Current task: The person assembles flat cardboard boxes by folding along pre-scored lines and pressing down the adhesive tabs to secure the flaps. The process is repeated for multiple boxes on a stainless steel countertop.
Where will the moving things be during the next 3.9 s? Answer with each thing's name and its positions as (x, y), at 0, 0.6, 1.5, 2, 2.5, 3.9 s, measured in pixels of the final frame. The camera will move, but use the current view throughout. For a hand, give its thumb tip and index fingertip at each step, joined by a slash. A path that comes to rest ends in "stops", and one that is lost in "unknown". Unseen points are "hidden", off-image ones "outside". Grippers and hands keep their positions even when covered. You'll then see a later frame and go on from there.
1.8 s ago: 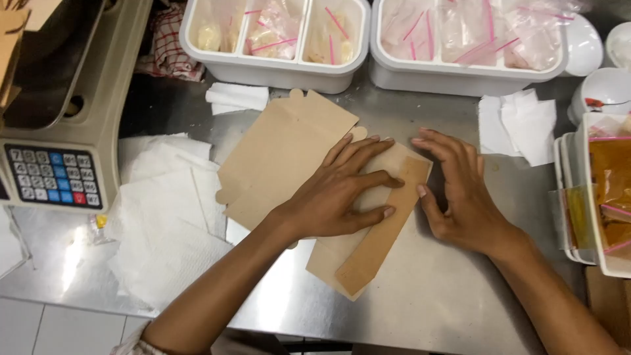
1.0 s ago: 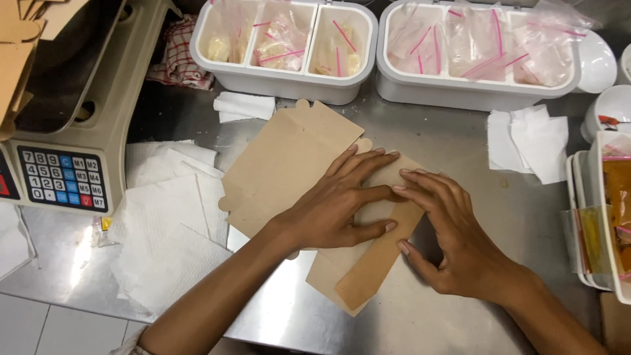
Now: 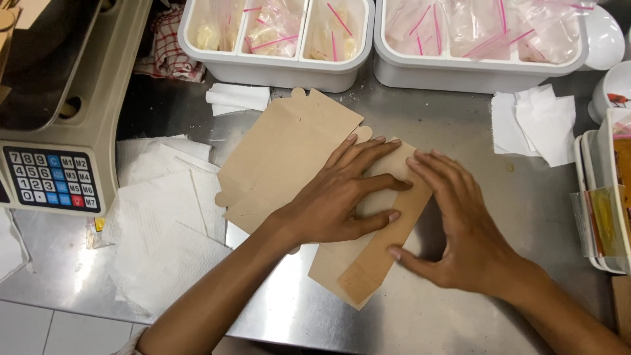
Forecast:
right hand: (389, 253)/(408, 165) (434, 192)/(446, 143) (388, 260)/(422, 155) (369, 286)/(421, 171) (398, 237)/(446, 148) (402, 237)/(424, 157)

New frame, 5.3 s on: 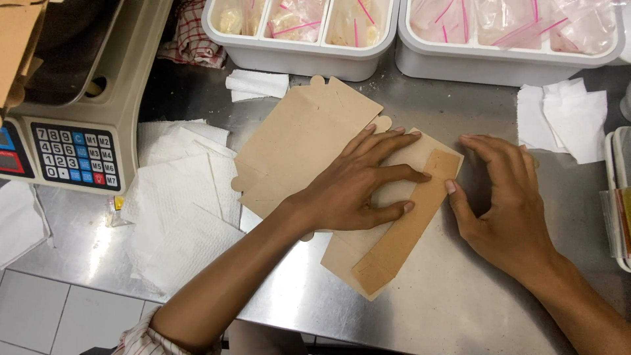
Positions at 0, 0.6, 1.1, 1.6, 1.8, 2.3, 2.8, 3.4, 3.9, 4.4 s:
flat brown cardboard box blank: (340, 183) (341, 183) (341, 181) (341, 182) (341, 183) (341, 183) (343, 186) (430, 177) (421, 142) (369, 195)
left hand: (411, 208)/(429, 181) (412, 208)/(430, 180) (411, 207)/(423, 181) (411, 209)/(430, 179) (411, 208)/(430, 180) (411, 208)/(430, 179) (381, 187)/(406, 168) (283, 101)/(370, 115) (137, 68)/(194, 25) (401, 194)/(410, 158)
right hand: (450, 185)/(462, 140) (418, 228)/(432, 156) (390, 274)/(407, 177) (408, 242)/(430, 159) (420, 230)/(440, 149) (443, 197)/(460, 138) (427, 241)/(427, 236) (567, 175)/(550, 186) (512, 167)/(537, 153) (461, 195)/(465, 192)

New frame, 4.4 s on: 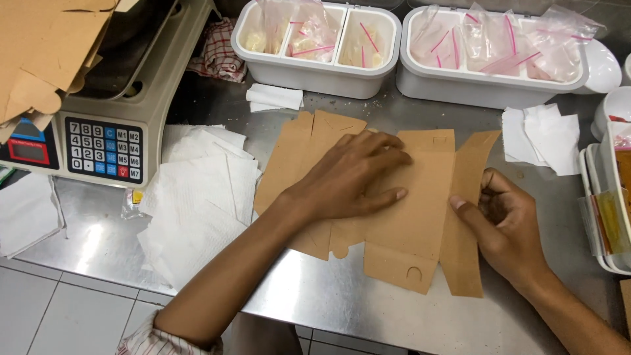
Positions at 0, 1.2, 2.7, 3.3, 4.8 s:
flat brown cardboard box blank: (373, 197) (347, 192) stops
left hand: (403, 193)/(410, 163) (406, 226)/(430, 197) stops
right hand: (456, 198)/(458, 197) (446, 196)/(448, 173) (438, 205)/(454, 151) (420, 226)/(431, 160) (423, 225)/(446, 151)

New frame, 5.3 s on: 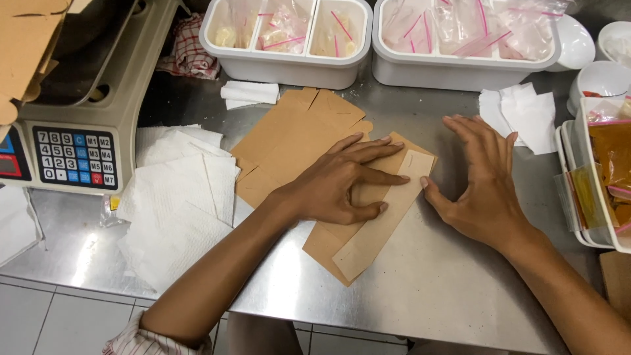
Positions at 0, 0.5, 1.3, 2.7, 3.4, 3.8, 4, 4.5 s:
right hand: (426, 182)/(443, 122) (399, 216)/(411, 144) (375, 253)/(384, 173) (408, 204)/(416, 142) (376, 245)/(388, 167) (378, 244)/(391, 166) (394, 227)/(402, 155) (423, 187)/(431, 136)

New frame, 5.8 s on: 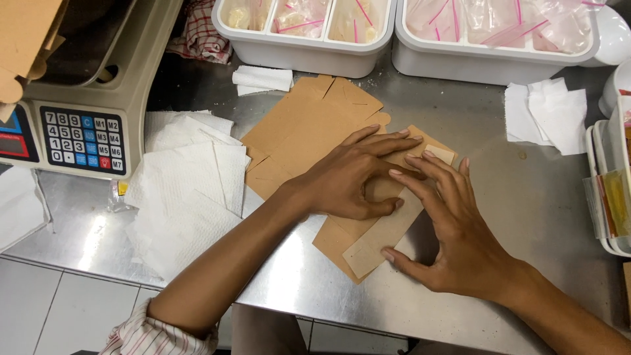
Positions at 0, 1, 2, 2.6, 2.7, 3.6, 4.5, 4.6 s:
flat brown cardboard box blank: (343, 177) (344, 177) (374, 178) (406, 163) (384, 164) (334, 181) (327, 186) (326, 188)
left hand: (399, 207)/(417, 181) (399, 204)/(426, 179) (380, 117)/(395, 77) (407, 149)/(402, 100) (423, 166)/(425, 114) (404, 185)/(397, 164) (414, 227)/(411, 143) (414, 229)/(410, 143)
right hand: (383, 254)/(393, 175) (444, 180)/(453, 130) (446, 253)/(455, 220) (487, 175)/(498, 153) (462, 182)/(476, 152) (448, 216)/(442, 207) (429, 227)/(415, 159) (429, 226)/(414, 156)

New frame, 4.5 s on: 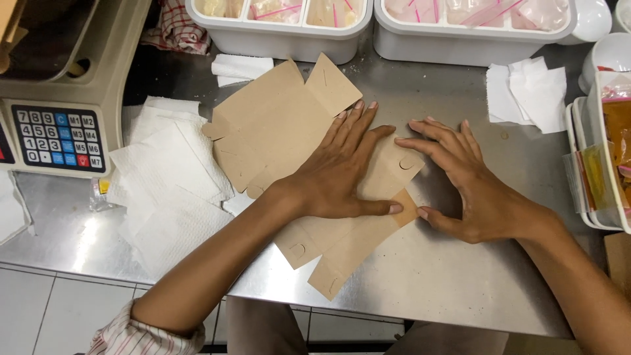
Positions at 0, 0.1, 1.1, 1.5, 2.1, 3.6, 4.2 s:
left hand: (400, 212)/(395, 129) (400, 214)/(394, 129) (393, 236)/(401, 120) stops
right hand: (415, 211)/(399, 144) (415, 210)/(398, 142) (401, 231)/(377, 163) (403, 222)/(379, 166) (404, 208)/(382, 164) (403, 203)/(383, 162) (406, 232)/(382, 160)

